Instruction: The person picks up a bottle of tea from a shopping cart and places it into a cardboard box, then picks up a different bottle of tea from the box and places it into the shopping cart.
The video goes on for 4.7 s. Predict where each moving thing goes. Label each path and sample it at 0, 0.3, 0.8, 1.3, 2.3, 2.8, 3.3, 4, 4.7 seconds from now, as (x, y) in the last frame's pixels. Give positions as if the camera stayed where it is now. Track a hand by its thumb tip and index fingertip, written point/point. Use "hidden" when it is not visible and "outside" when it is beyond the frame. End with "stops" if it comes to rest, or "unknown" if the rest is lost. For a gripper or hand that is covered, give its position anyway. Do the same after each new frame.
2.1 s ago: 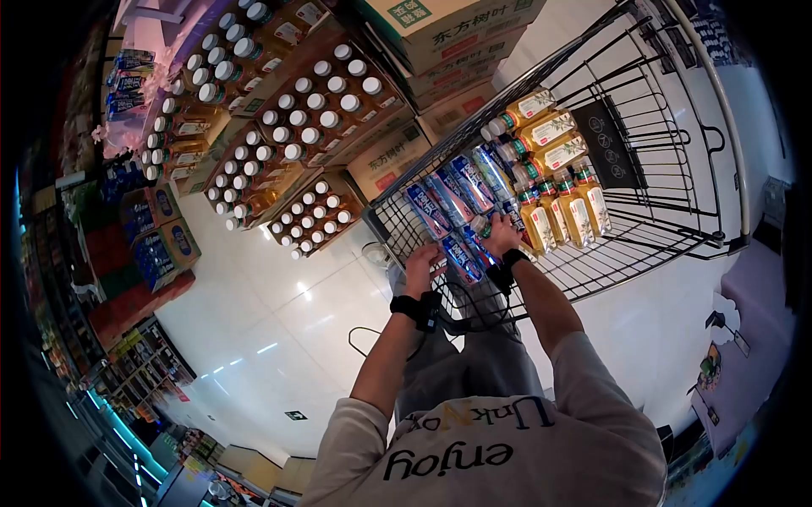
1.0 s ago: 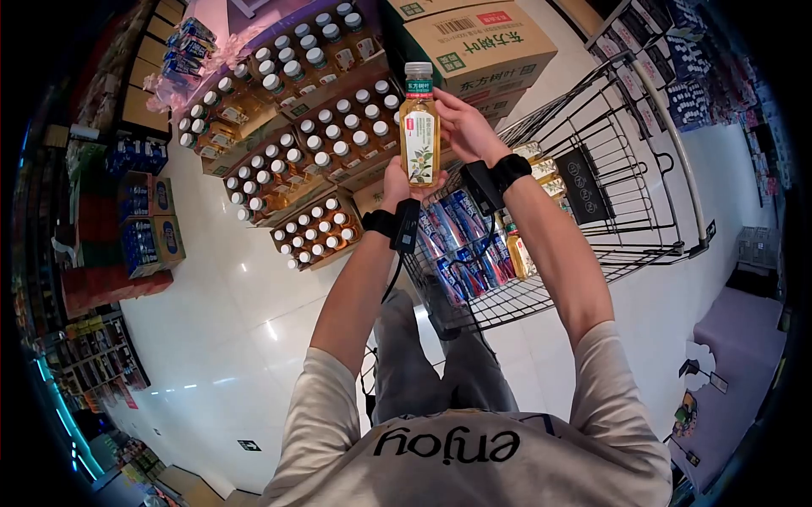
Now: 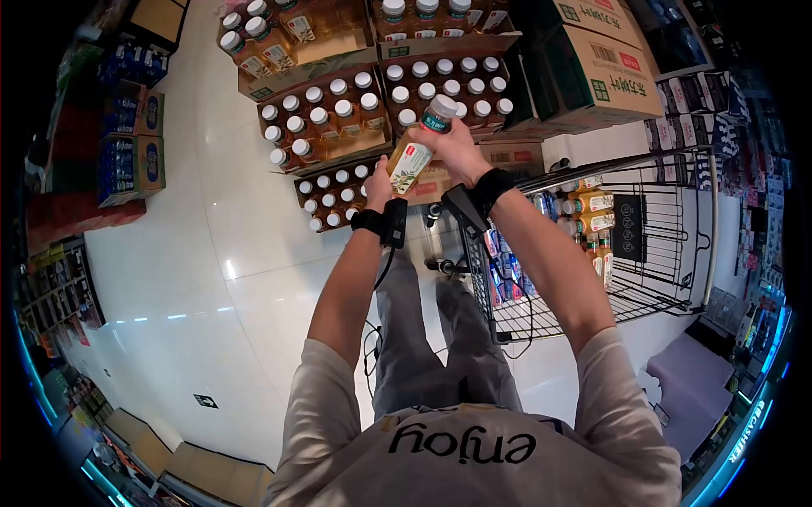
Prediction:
white-capped yellow tea bottle: (416, 152) (358, 139) (327, 148) (331, 140) stops
white-capped yellow tea bottle: hidden hidden hidden hidden (560, 264) (524, 273) (555, 195) (542, 154) (496, 144)
left hand: (380, 155)/(395, 159) (335, 147)/(347, 152) (322, 160)/(326, 157) (375, 192)/(382, 194) (526, 263)/(523, 262) (502, 263)/(501, 262) (541, 201)/(560, 204) (517, 163)/(538, 163) (465, 153)/(488, 152)
right hand: (414, 127)/(421, 120) (341, 135)/(349, 120) (324, 148)/(320, 130) (385, 160)/(377, 154) (560, 263)/(575, 252) (535, 259)/(537, 249) (604, 180)/(584, 176) (595, 136)/(571, 129) (539, 118)/(519, 116)

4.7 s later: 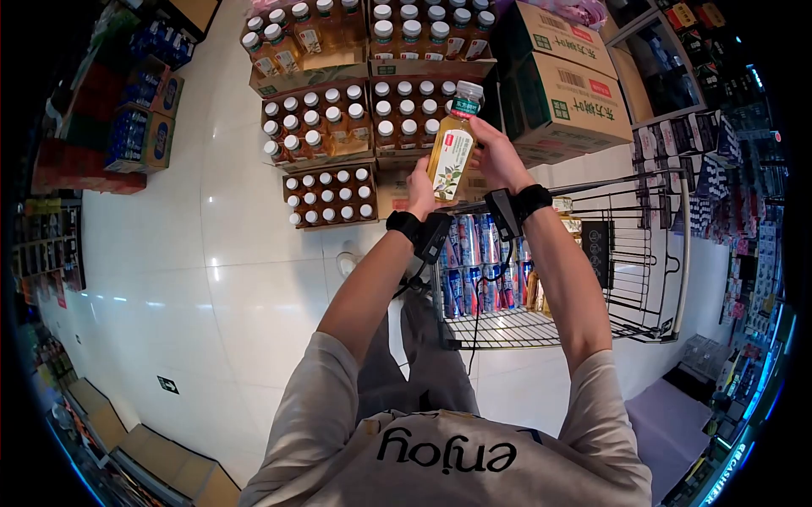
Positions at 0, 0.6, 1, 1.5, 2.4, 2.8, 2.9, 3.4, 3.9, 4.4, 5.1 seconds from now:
white-capped yellow tea bottle: (452, 150) (359, 159) (332, 138) (341, 139) stops
white-capped yellow tea bottle: hidden hidden hidden hidden hidden (546, 254) (548, 248) (526, 246) (491, 213) (446, 162) (405, 163)
left hand: (422, 154)/(445, 157) (340, 162)/(347, 166) (324, 151)/(328, 141) (351, 160)/(359, 162) (499, 242)/(499, 242) (469, 241)/(470, 243) (463, 241)/(464, 243) (476, 241)/(474, 242) (463, 208)/(483, 219) (415, 175)/(449, 186) (375, 171)/(402, 177)
right hand: (475, 116)/(461, 117) (339, 148)/(347, 136) (321, 135)/(321, 121) (354, 144)/(354, 129) (548, 258)/(554, 239) (545, 246)/(545, 236) (547, 250)/(547, 235) (552, 232)/(552, 231) (533, 185)/(516, 183) (469, 132)/(449, 133) (399, 128)/(394, 130)

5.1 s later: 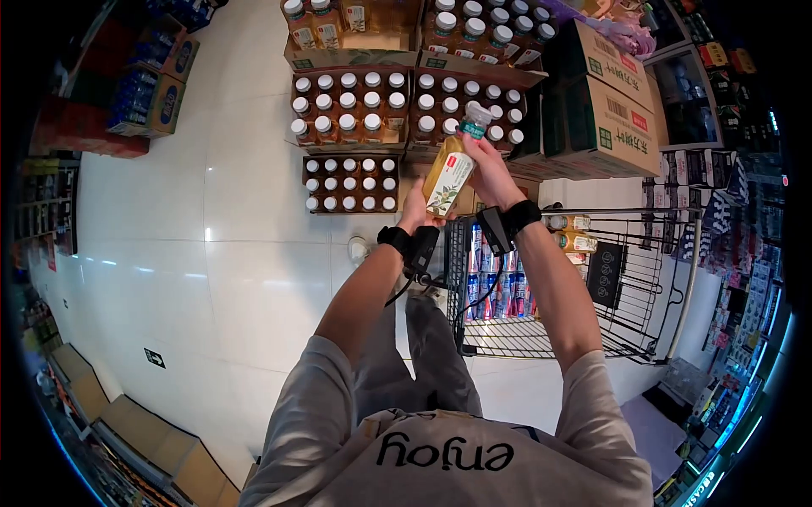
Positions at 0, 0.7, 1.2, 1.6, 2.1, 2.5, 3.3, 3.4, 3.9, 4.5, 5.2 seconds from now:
white-capped yellow tea bottle: (453, 167) (402, 129) stops
white-capped yellow tea bottle: hidden hidden hidden hidden (573, 296) (573, 296) (547, 256) (537, 256) (483, 141) (391, 92) (296, 17)
left hand: (422, 172)/(449, 182) (384, 135)/(390, 134) (384, 152)/(389, 136) (397, 160)/(404, 162) (525, 233)/(526, 228) (506, 270)/(503, 261) (496, 245)/(496, 246) (491, 229)/(500, 232) (445, 112)/(464, 123) (374, 70)/(387, 87) (285, 21)/(294, 23)
right hand: (466, 135)/(456, 135) (384, 114)/(394, 98) (386, 122)/(394, 107) (412, 150)/(411, 137) (534, 260)/(534, 255) (559, 302)/(580, 298) (552, 257)/(558, 247) (555, 241)/(554, 230) (553, 114)/(524, 90) (402, 44)/(415, 47) (276, 10)/outside

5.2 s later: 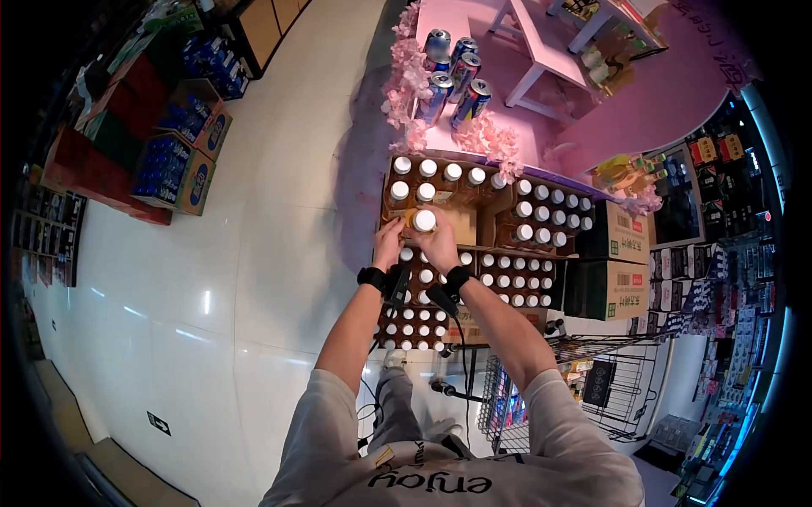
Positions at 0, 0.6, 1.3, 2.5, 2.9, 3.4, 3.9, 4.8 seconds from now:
white-capped yellow tea bottle: (417, 224) (398, 219) stops
white-capped yellow tea bottle: hidden hidden hidden (573, 382) (552, 391) (571, 367) (503, 321) (450, 199)
left hand: (400, 217)/(402, 213) (395, 267)/(399, 266) (541, 395)/(539, 394) (536, 404)/(534, 402) (534, 385)/(524, 378) (555, 371)/(565, 376) (474, 305)/(491, 313) (438, 220)/(436, 214)
right hand: (410, 226)/(422, 207) (425, 253)/(430, 240) (566, 425)/(566, 421) (580, 382)/(586, 378) (591, 397)/(581, 397) (614, 367)/(605, 358) (529, 325)/(528, 313) (452, 210)/(457, 189)

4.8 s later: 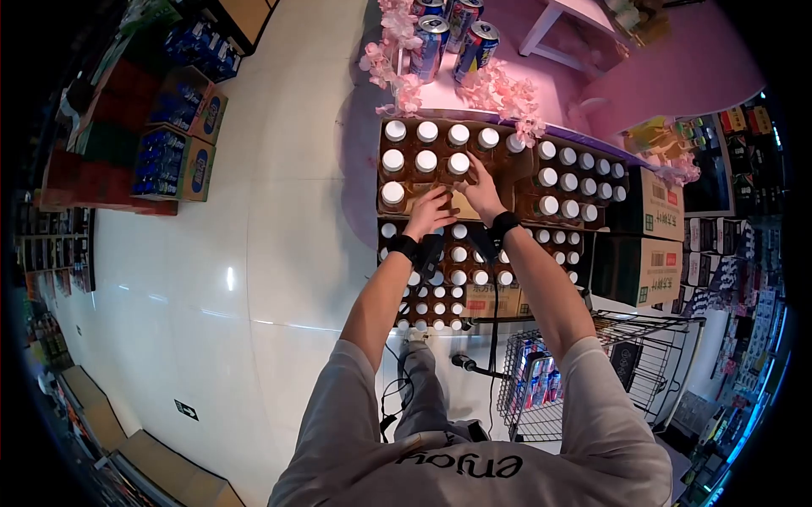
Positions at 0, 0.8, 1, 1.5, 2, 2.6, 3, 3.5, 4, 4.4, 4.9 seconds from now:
white-capped yellow tea bottle: (584, 389) (584, 389) (584, 389) (580, 383) (558, 400) (575, 382) (575, 370) (531, 343) (443, 205) (424, 197) (426, 199)
left hand: (444, 194)/(443, 185) (575, 382)/(575, 379) (570, 385)/(565, 379) (550, 390)/(547, 387) (552, 394)/(545, 392) (558, 358)/(564, 365) (555, 343)/(562, 349) (510, 322)/(501, 331) (422, 205)/(427, 200) (409, 227)/(409, 213) (506, 338)/(507, 334)
right hand: (460, 181)/(465, 155) (595, 418)/(593, 413) (589, 395)/(592, 390) (576, 386)/(586, 378) (569, 394)/(569, 386) (619, 393)/(609, 379) (620, 389)/(613, 370) (552, 343)/(552, 323) (439, 216)/(451, 191) (423, 206)/(430, 184) (533, 364)/(530, 357)

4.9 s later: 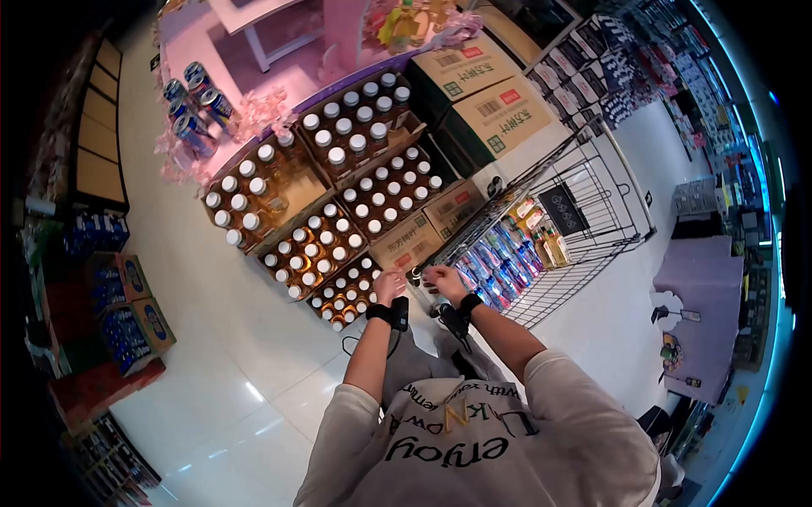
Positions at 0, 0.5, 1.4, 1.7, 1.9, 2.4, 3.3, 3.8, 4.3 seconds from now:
white-capped yellow tea bottle: (544, 250) (544, 250) (547, 244) (541, 250) (513, 275) (489, 255) (368, 269) (343, 255) (294, 206)
left hand: (395, 269)/(397, 266) (509, 279)/(508, 276) (513, 274)/(512, 272) (520, 273)/(519, 270) (512, 278)/(509, 275) (493, 258)/(499, 257) (342, 268)/(365, 261) (317, 256)/(339, 253) (272, 214)/(282, 212)
right hand: (429, 273)/(425, 269) (562, 294)/(559, 289) (554, 243)/(562, 231) (544, 248)/(549, 242) (523, 261)/(521, 253) (521, 232)/(506, 233) (382, 265)/(368, 253) (341, 240)/(333, 235) (269, 202)/(274, 187)

